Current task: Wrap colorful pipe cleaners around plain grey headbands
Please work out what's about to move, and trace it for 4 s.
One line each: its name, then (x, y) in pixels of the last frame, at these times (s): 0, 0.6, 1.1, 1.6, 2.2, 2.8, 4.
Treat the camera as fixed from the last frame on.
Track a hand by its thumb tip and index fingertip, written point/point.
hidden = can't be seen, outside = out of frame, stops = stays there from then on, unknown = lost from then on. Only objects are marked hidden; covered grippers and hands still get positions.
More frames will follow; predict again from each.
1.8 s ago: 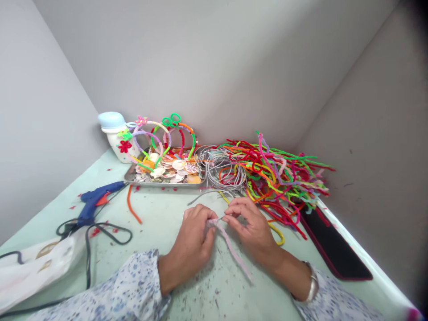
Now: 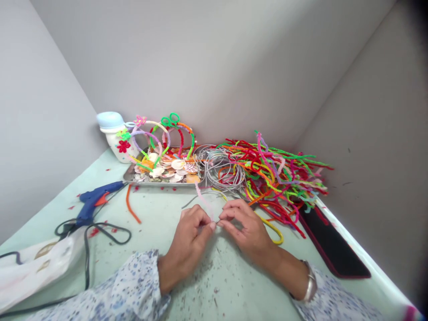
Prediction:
pale pink pipe cleaner: (208, 208) (206, 209) (212, 207) (213, 206) (213, 207) (216, 219) (216, 221)
left hand: (213, 222)/(211, 230) (212, 219)/(208, 232) (212, 221)/(211, 215) (212, 220)/(219, 218) (213, 221)/(217, 216) (213, 221)/(216, 218) (215, 221)/(217, 220)

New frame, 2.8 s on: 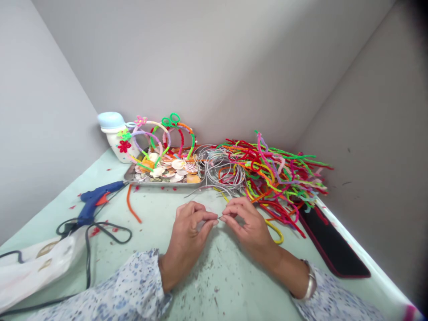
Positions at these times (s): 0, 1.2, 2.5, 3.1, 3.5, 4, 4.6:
plain grey headband: (225, 193) (227, 192) (235, 197) stops
pale pink pipe cleaner: (217, 218) (217, 220) (222, 232) (226, 237) (225, 237) stops
left hand: (214, 220)/(216, 217) (216, 220)/(218, 219) (213, 217)/(214, 223) (217, 219)/(220, 226) (215, 219)/(219, 228) (214, 218)/(218, 229) (215, 219)/(220, 226)
right hand: (225, 217)/(223, 216) (228, 216)/(226, 215) (228, 217)/(222, 226) (226, 209)/(227, 226) (226, 209)/(226, 226) (225, 210)/(225, 227) (231, 205)/(228, 215)

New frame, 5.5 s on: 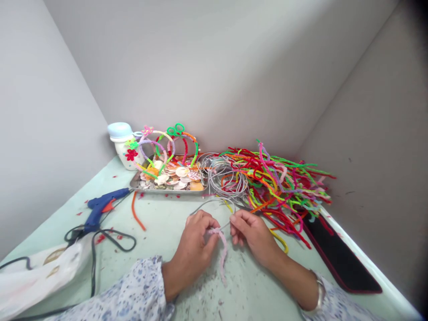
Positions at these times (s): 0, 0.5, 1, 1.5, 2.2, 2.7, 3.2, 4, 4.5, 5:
pale pink pipe cleaner: (225, 246) (227, 249) (230, 253) (229, 250) (220, 232) (219, 229) (214, 224) (214, 219) (215, 219) (220, 217)
left hand: (216, 233)/(219, 234) (219, 233)/(221, 233) (219, 232)/(220, 233) (218, 231)/(219, 234) (219, 231)/(216, 236) (219, 231)/(216, 236) (217, 231)/(216, 234) (216, 228)/(211, 241) (217, 229)/(211, 241) (217, 232)/(220, 229)
right hand: (229, 215)/(234, 228) (229, 221)/(228, 222) (228, 222)/(228, 226) (228, 223)/(228, 227) (226, 226)/(226, 229) (226, 225)/(226, 229) (225, 226)/(225, 229) (225, 229)/(226, 234) (224, 230)/(225, 234) (227, 221)/(227, 226)

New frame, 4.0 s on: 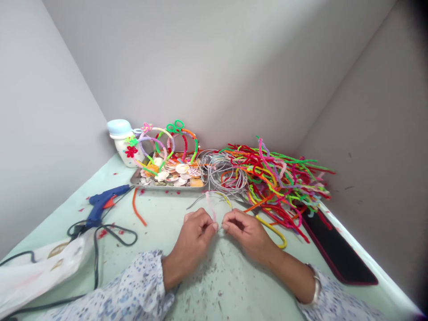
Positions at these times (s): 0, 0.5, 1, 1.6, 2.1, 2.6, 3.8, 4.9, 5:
pale pink pipe cleaner: (213, 214) (215, 214) (220, 212) (222, 210) (220, 212) (220, 221) (221, 225) (230, 232) (231, 232)
left hand: (216, 222)/(211, 235) (216, 224)/(211, 236) (216, 227)/(219, 223) (218, 224)/(222, 225) (218, 224)/(221, 223) (218, 225)/(221, 228) stops
right hand: (224, 223)/(225, 228) (224, 225)/(224, 229) (226, 216)/(226, 221) (226, 217)/(226, 222) (225, 220)/(227, 223) (225, 220)/(227, 223) (225, 221)/(226, 222) (227, 211)/(230, 224) (228, 211)/(231, 225)

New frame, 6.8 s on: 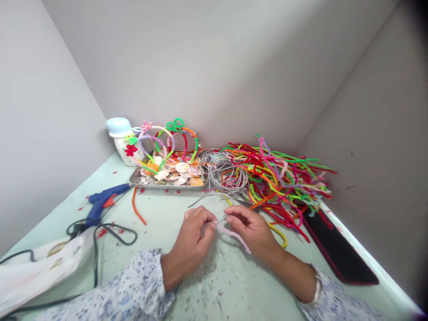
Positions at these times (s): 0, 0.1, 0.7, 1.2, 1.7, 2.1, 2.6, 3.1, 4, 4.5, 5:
pale pink pipe cleaner: (230, 233) (230, 233) (230, 228) (226, 220) (220, 215) stops
right hand: (228, 217)/(224, 214) (228, 217)/(225, 215) (227, 217)/(226, 218) (229, 220)/(226, 221) (226, 221)/(224, 223) (226, 219)/(224, 219) (226, 221)/(224, 224) (225, 223)/(223, 225) (227, 216)/(225, 215) stops

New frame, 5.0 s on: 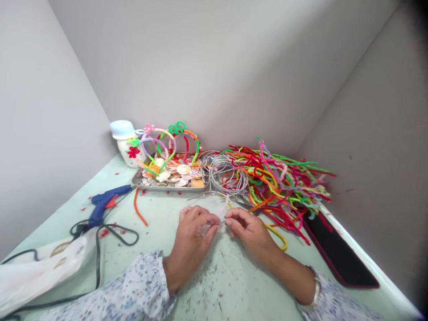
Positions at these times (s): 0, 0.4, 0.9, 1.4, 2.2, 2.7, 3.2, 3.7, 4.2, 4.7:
plain grey headband: (227, 200) (227, 199) (229, 198) (228, 197) (232, 203) (242, 201) (245, 201) (238, 206) (233, 206) (231, 202)
pale pink pipe cleaner: (221, 217) (222, 220) (224, 226) (222, 228) (215, 217) (226, 217) (237, 221) (232, 226) (226, 230) (222, 227)
left hand: (218, 224)/(219, 222) (219, 225)/(219, 222) (219, 224)/(219, 227) (219, 224)/(218, 229) (190, 200)/(191, 195) (203, 208)/(207, 205) (218, 229)/(223, 225) (213, 224)/(217, 220) (218, 228)/(221, 232) (218, 224)/(219, 228)
right hand: (227, 220)/(225, 220) (227, 220)/(226, 220) (229, 220)/(226, 222) (227, 220)/(225, 220) (236, 211)/(234, 210) (248, 200)/(247, 200) (252, 199)/(251, 200) (242, 207)/(239, 206) (234, 218)/(232, 214) (224, 227)/(225, 233)

